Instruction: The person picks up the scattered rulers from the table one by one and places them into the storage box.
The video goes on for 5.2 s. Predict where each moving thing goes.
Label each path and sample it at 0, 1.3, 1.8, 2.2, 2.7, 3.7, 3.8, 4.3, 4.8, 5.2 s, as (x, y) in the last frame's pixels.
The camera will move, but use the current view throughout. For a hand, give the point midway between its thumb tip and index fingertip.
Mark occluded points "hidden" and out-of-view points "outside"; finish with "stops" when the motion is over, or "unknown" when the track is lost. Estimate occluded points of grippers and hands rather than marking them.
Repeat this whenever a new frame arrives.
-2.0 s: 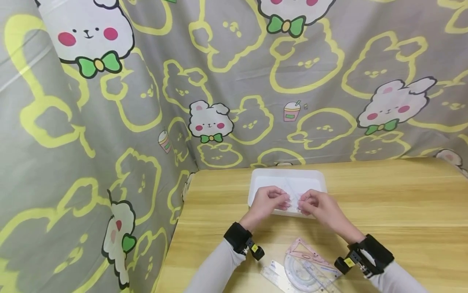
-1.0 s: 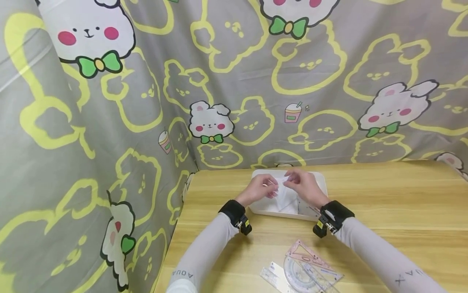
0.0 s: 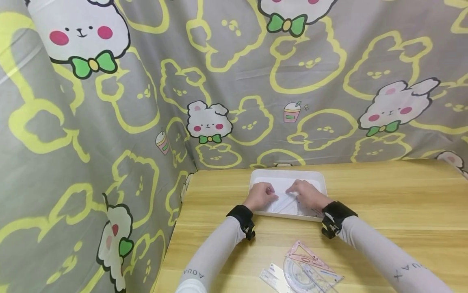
pink transparent set square: (304, 256) (304, 256) (304, 256) (304, 256) (306, 253) (308, 255) (309, 255) (305, 244) (294, 218) (283, 200)
left hand: (281, 196) (280, 195) (288, 206) (305, 231) (315, 253) (313, 260) (313, 258) (305, 239) (293, 215) (280, 198)
right hand: (298, 194) (299, 193) (303, 209) (310, 234) (317, 257) (317, 262) (317, 262) (315, 246) (308, 219) (295, 198)

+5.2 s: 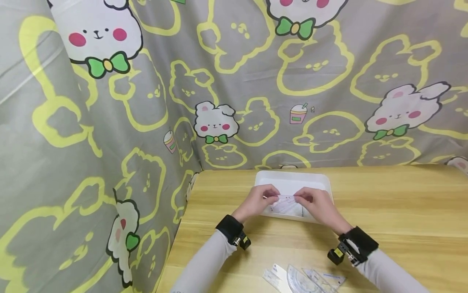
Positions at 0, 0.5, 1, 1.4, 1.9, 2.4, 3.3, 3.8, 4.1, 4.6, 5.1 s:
pink transparent set square: (287, 201) (275, 197) (270, 197) (270, 202) stops
left hand: (285, 198) (275, 191) (270, 194) (272, 197) (272, 198) (273, 198) (283, 199) (315, 227) (335, 258) (344, 280) (343, 278)
right hand: (300, 199) (288, 186) (279, 184) (279, 187) (278, 189) (279, 190) (299, 190) (322, 222) (337, 261) (345, 278) (342, 276)

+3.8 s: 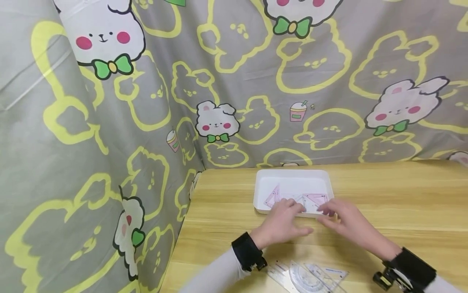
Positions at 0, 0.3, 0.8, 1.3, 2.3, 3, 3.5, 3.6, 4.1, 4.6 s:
clear set square with blue markings: (329, 275) (329, 275) (337, 274) (334, 272) (323, 270) (321, 264) (324, 263) (323, 263) (316, 257) (305, 227)
left hand: (315, 222) (336, 253) (345, 275) (344, 273) (328, 262) (327, 266) (328, 269) (327, 269) (326, 256) (311, 222)
right hand: (322, 217) (338, 255) (346, 273) (343, 270) (333, 263) (332, 260) (332, 263) (331, 263) (332, 259) (321, 220)

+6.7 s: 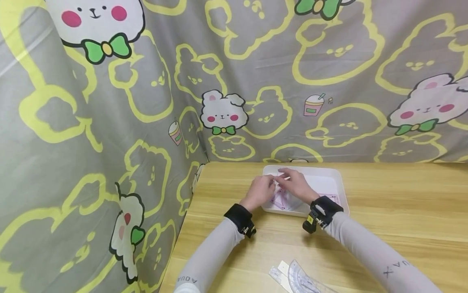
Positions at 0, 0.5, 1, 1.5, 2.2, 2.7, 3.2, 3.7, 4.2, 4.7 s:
left hand: (281, 182) (276, 182) (278, 183) (272, 183) (275, 185) (277, 183) (284, 191) (301, 227) (310, 277) (309, 288)
right hand: (282, 174) (286, 181) (287, 184) (287, 186) (290, 187) (293, 185) (310, 208) (332, 258) (319, 287) (308, 289)

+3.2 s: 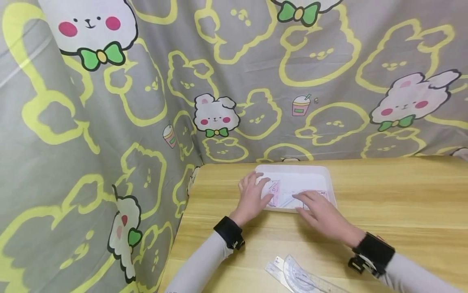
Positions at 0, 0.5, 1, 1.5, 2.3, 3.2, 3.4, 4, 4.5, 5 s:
clear plastic protractor: (298, 275) (298, 275) (299, 276) (296, 273) (290, 264) (282, 222) (279, 208) (274, 185) (268, 182) (266, 181)
left hand: (276, 188) (293, 222) (303, 269) (301, 280) (292, 260) (286, 210) (285, 196) (276, 185) (270, 180) (269, 179)
right hand: (301, 203) (322, 249) (311, 278) (300, 281) (300, 280) (293, 227) (288, 208) (285, 180) (283, 177) (280, 179)

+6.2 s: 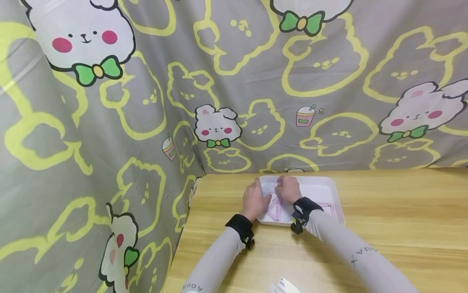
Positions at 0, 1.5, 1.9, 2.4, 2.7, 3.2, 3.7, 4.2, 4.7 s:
clear straight ruler: hidden hidden hidden outside outside (326, 292) (318, 251) (307, 209) (304, 193)
left hand: (269, 188) (305, 264) outside outside outside (315, 287) (309, 249) (298, 206) (296, 194)
right hand: (283, 185) (345, 279) outside outside outside outside (342, 256) (327, 207) (324, 195)

